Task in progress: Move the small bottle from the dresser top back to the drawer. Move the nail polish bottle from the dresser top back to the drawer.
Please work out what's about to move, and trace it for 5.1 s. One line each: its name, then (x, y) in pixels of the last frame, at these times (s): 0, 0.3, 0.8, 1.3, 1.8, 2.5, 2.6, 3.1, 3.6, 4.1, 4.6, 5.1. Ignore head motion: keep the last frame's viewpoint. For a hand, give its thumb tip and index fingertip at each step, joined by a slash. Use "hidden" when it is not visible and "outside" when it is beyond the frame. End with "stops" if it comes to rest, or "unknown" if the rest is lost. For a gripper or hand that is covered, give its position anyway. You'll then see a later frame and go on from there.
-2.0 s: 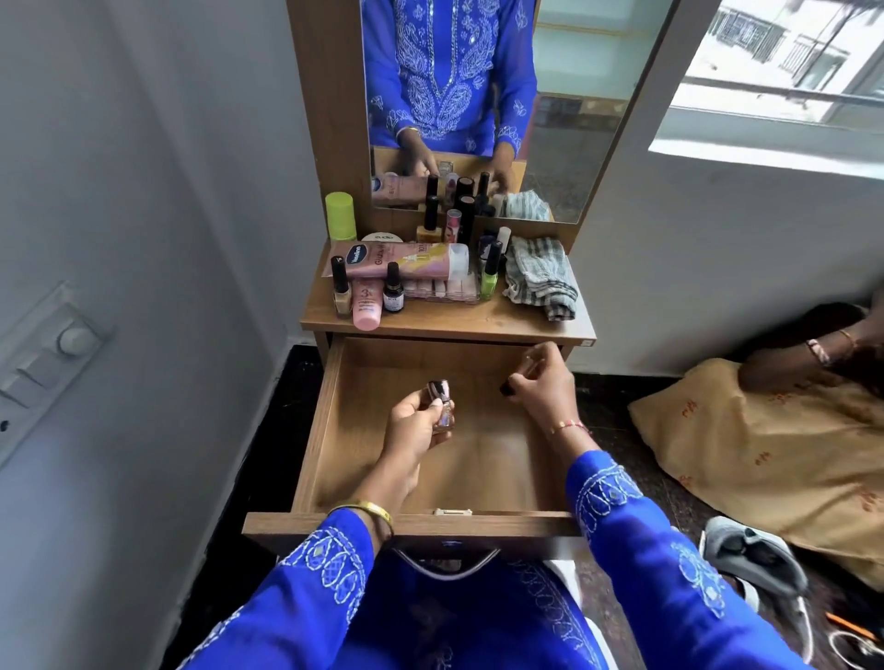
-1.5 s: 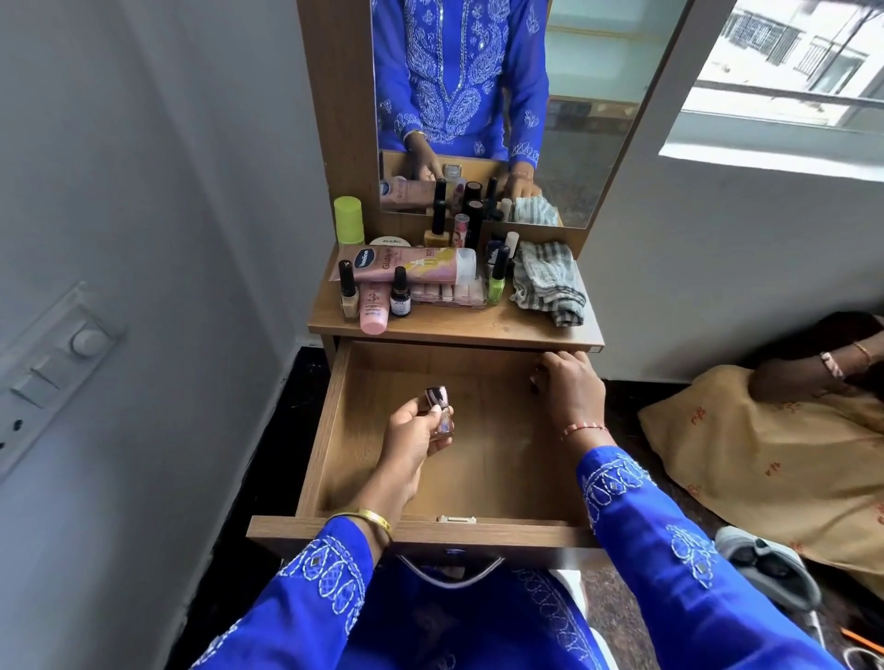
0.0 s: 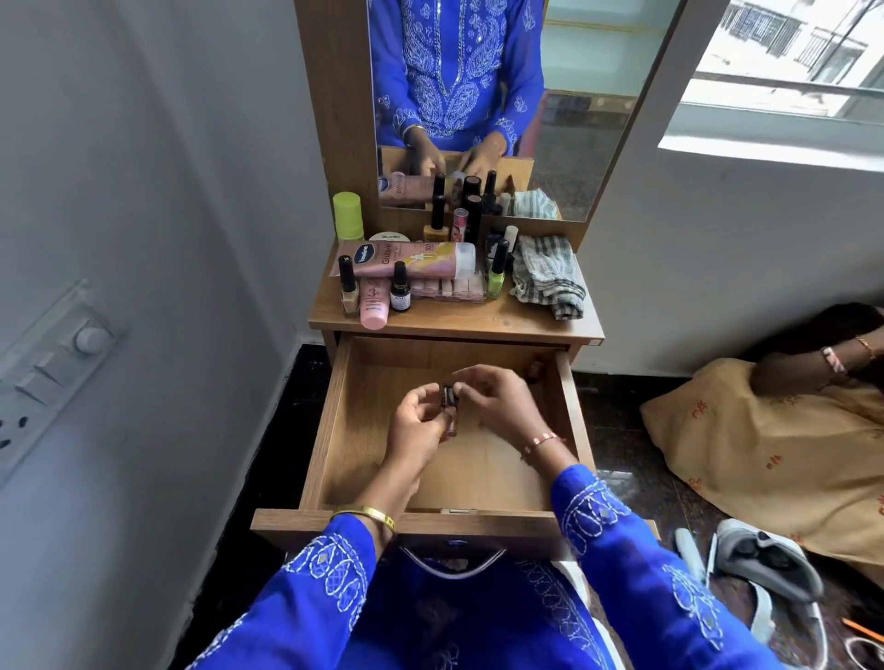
brownish nail polish with silver cap: (449, 407) (443, 401) (381, 366) (361, 366) stops
beige nail polish with black cap: (348, 287) (348, 287) (348, 287) (348, 287) (348, 287) (348, 277) (350, 276) (343, 290) (351, 361) (437, 413) (435, 419) (443, 431)
small dark bottle with white label: (401, 289) (401, 289) (401, 289) (401, 289) (401, 289) (399, 288) (401, 290) (414, 299) (431, 339) (541, 426) (538, 433) (541, 423)
left hand: (449, 409)/(441, 388) (426, 404)/(422, 380) (326, 387)/(334, 373) (324, 386)/(333, 374) (325, 386)/(336, 371) (347, 278)/(334, 255) (354, 277)/(342, 255) (341, 284)/(334, 273) (334, 344)/(331, 331) (431, 397)/(432, 381) (429, 404)/(431, 388) (447, 412)/(436, 388)
right hand: (455, 388)/(451, 378) (448, 396)/(444, 379) (379, 375)/(384, 357) (370, 366)/(364, 346) (382, 367)/(373, 357) (414, 282)/(401, 258) (420, 284)/(409, 266) (433, 296)/(429, 283) (452, 322)/(459, 318) (548, 411)/(551, 401) (556, 424)/(557, 414) (447, 403)/(447, 386)

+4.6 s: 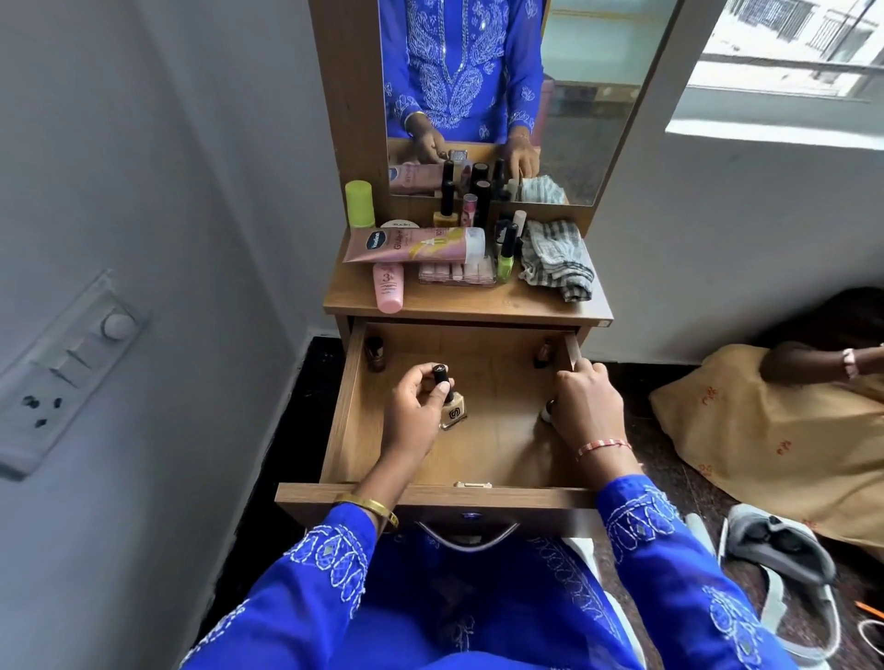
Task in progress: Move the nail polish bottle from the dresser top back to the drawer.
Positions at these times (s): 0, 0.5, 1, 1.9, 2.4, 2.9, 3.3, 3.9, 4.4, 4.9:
beige nail polish with black cap: (447, 398) (456, 408) (453, 382) (376, 378) (369, 372) stops
green nail polish with black cap: (507, 256) (507, 256) (507, 256) (507, 256) (507, 256) (504, 257) (506, 263) (439, 208) (399, 229) (379, 239)
orange nail polish with black cap: (446, 209) (446, 209) (446, 209) (446, 209) (446, 209) (446, 209) (446, 209) (446, 209) (445, 210) (426, 180)
left hand: (442, 384)/(444, 369) (460, 390)/(448, 368) (460, 392)/(442, 362) (331, 381)/(338, 356) (337, 379)/(345, 353) (428, 295)/(443, 276) (443, 271)/(458, 257) (451, 199)/(452, 193) (404, 216)/(396, 215) (381, 228)/(374, 219)
right hand: (566, 403)/(567, 394) (459, 381)/(459, 365) (459, 368)/(456, 363) (389, 367)/(376, 355) (387, 362)/(374, 348) (508, 249)/(505, 237) (523, 248)/(516, 226) (441, 183)/(443, 176) (454, 181)/(445, 172) (447, 160)/(440, 151)

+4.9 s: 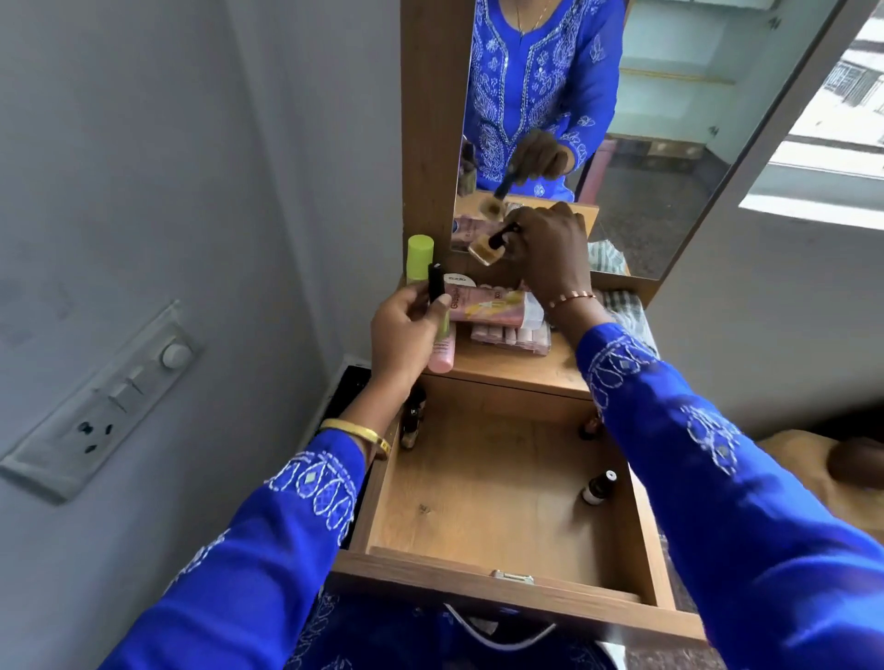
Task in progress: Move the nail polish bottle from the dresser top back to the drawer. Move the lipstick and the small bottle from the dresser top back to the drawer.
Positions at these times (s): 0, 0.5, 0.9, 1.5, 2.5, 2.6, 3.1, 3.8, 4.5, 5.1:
green nail polish with black cap: (439, 301) (386, 402) (390, 415) (396, 416) (447, 438) stops
orange nail polish with black cap: (492, 244) (461, 396) (439, 434) (424, 438) stops
pale pink nail polish with silver cap: hidden (560, 309) (560, 309) (560, 309) (560, 309) (560, 309) (560, 309) (564, 311) (563, 309) (544, 285)
left hand: (444, 293)/(437, 282) (389, 398)/(391, 394) (397, 414)/(395, 408) (404, 419)/(398, 403) (392, 429)/(403, 407) (390, 431)/(402, 407) (398, 431)/(413, 413) (503, 292)/(518, 285) (520, 314)/(534, 304) (548, 295)/(543, 288)
right hand: (517, 230)/(510, 219) (488, 388)/(489, 379) (443, 416)/(449, 414) (423, 411)/(427, 413) (461, 429)/(449, 421) (457, 431)/(445, 421) (455, 430)/(447, 412) (580, 296)/(567, 278) (571, 304)/(574, 297) (595, 257)/(590, 260)

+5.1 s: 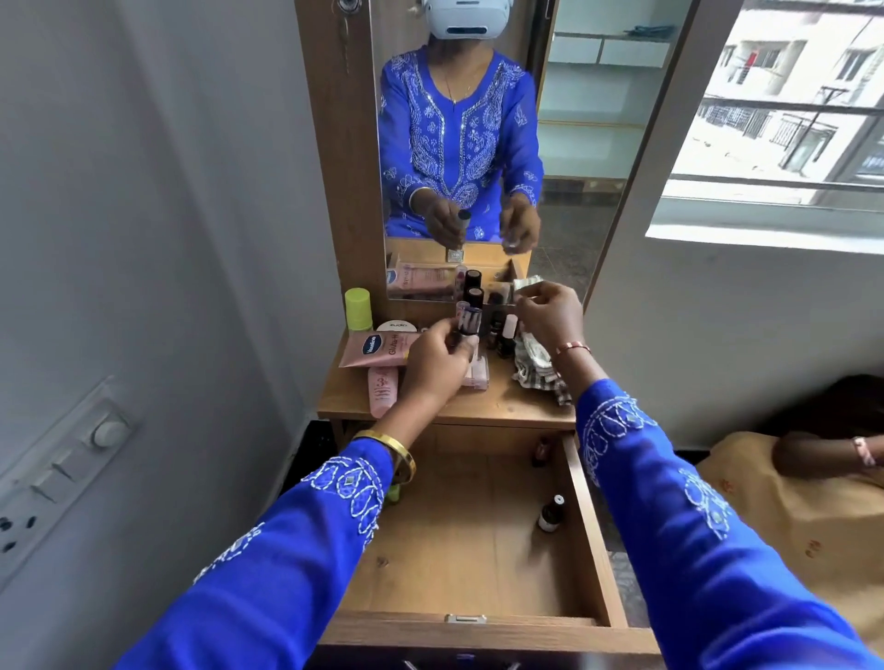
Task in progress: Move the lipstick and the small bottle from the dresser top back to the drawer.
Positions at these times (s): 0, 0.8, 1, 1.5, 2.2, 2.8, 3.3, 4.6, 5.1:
pale pink nail polish with silver cap: (468, 325) (455, 368) (440, 407) (342, 453) (339, 459) (352, 462) (404, 460) (397, 452) (397, 452)
dark nail polish with white cap: (508, 334) (515, 354) (510, 378) (430, 452) (393, 449) (381, 453) stops
left hand: (472, 334)/(469, 327) (462, 378)/(459, 369) (449, 414)/(451, 405) (349, 459)/(349, 450) (346, 464)/(344, 455) (359, 468)/(355, 450) (378, 478)/(372, 448) (341, 473)/(347, 457) (341, 476)/(349, 459)
right hand: (515, 294)/(512, 297) (534, 338)/(529, 333) (527, 364)/(524, 362) (441, 443)/(441, 440) (400, 446)/(394, 441) (393, 435)/(392, 432) (412, 448)/(415, 435) (413, 467)/(413, 463) (398, 492)/(401, 477)

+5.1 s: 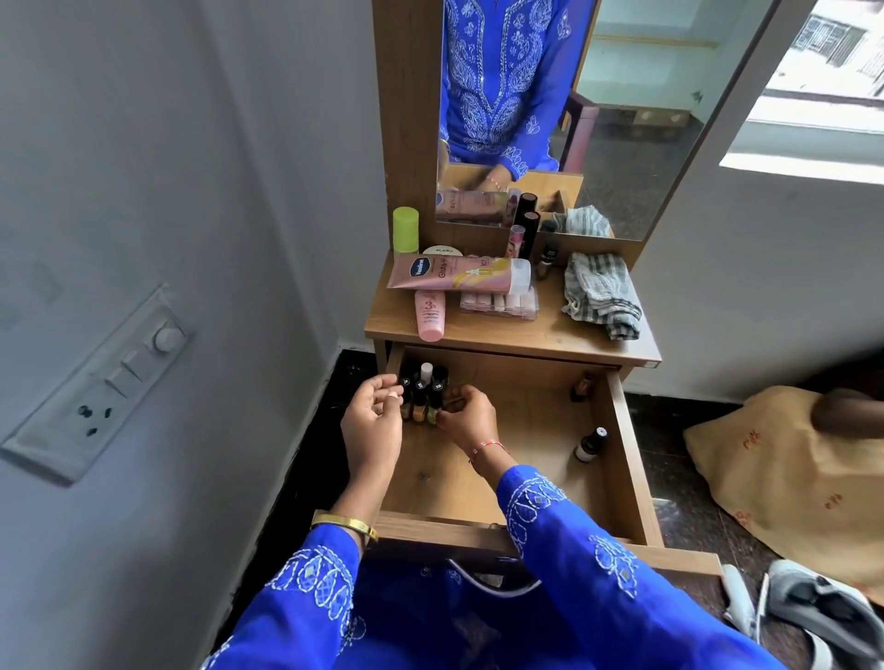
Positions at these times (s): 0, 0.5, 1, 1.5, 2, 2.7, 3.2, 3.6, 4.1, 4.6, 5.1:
mauve nail polish with dark metallic cap: (546, 263) (546, 263) (549, 260) (561, 263) (521, 240) (499, 263) (492, 341) (488, 400) (473, 398) stops
black lipstick tube: (529, 235) (529, 235) (529, 235) (529, 235) (533, 236) (538, 238) (580, 292) (554, 391) (572, 399) (589, 391) (585, 396)
left hand: (389, 393)/(398, 378) (437, 357)/(447, 345) (497, 250)/(508, 238) (491, 266)/(505, 256) (532, 245)/(525, 237) (510, 272)/(507, 260) (505, 348)/(506, 351) (497, 405)/(498, 413) (484, 403)/(486, 409) stops
right hand: (441, 414)/(444, 400) (479, 363)/(476, 356) (557, 265)/(554, 242) (569, 260)/(572, 243) (528, 212)/(530, 225) (550, 239)/(548, 222) (589, 289)/(605, 279) (568, 367)/(574, 370) (556, 403)/(583, 389) (603, 393)/(607, 380) (609, 390)/(601, 381)

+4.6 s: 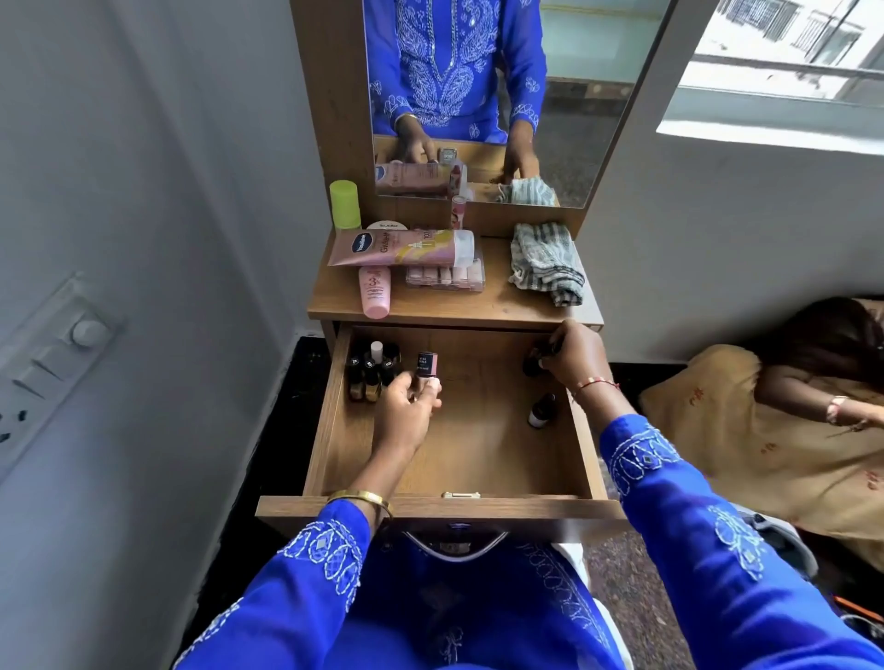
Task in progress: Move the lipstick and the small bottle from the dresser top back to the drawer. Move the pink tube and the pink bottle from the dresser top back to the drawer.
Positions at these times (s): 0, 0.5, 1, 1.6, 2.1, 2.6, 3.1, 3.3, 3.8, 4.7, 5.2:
mauve nail polish with dark metallic cap: (425, 372) (425, 373) (432, 377) (428, 368) (413, 361) (405, 364) stops
pink Vaseline lotion tube: (402, 247) (402, 247) (402, 247) (402, 247) (402, 247) (402, 247) (395, 245) (396, 245) (397, 212) (417, 395) (428, 419)
left hand: (438, 376)/(440, 382) (433, 378)/(436, 381) (442, 386)/(441, 377) (413, 380)/(408, 356) (346, 372)/(355, 357) (352, 370)/(360, 357) (351, 294)/(360, 281) (349, 285)/(357, 272) (367, 299)/(372, 290) (382, 422)/(367, 375) (358, 427)/(364, 372)
right hand: (551, 359)/(555, 346) (556, 355)/(549, 347) (529, 350)/(536, 347) (436, 356)/(437, 344) (422, 362)/(415, 349) (416, 357)/(413, 345) (419, 255)/(413, 225) (418, 266)/(416, 244) (410, 259)/(434, 216) (513, 317)/(477, 374) (477, 417)/(477, 393)

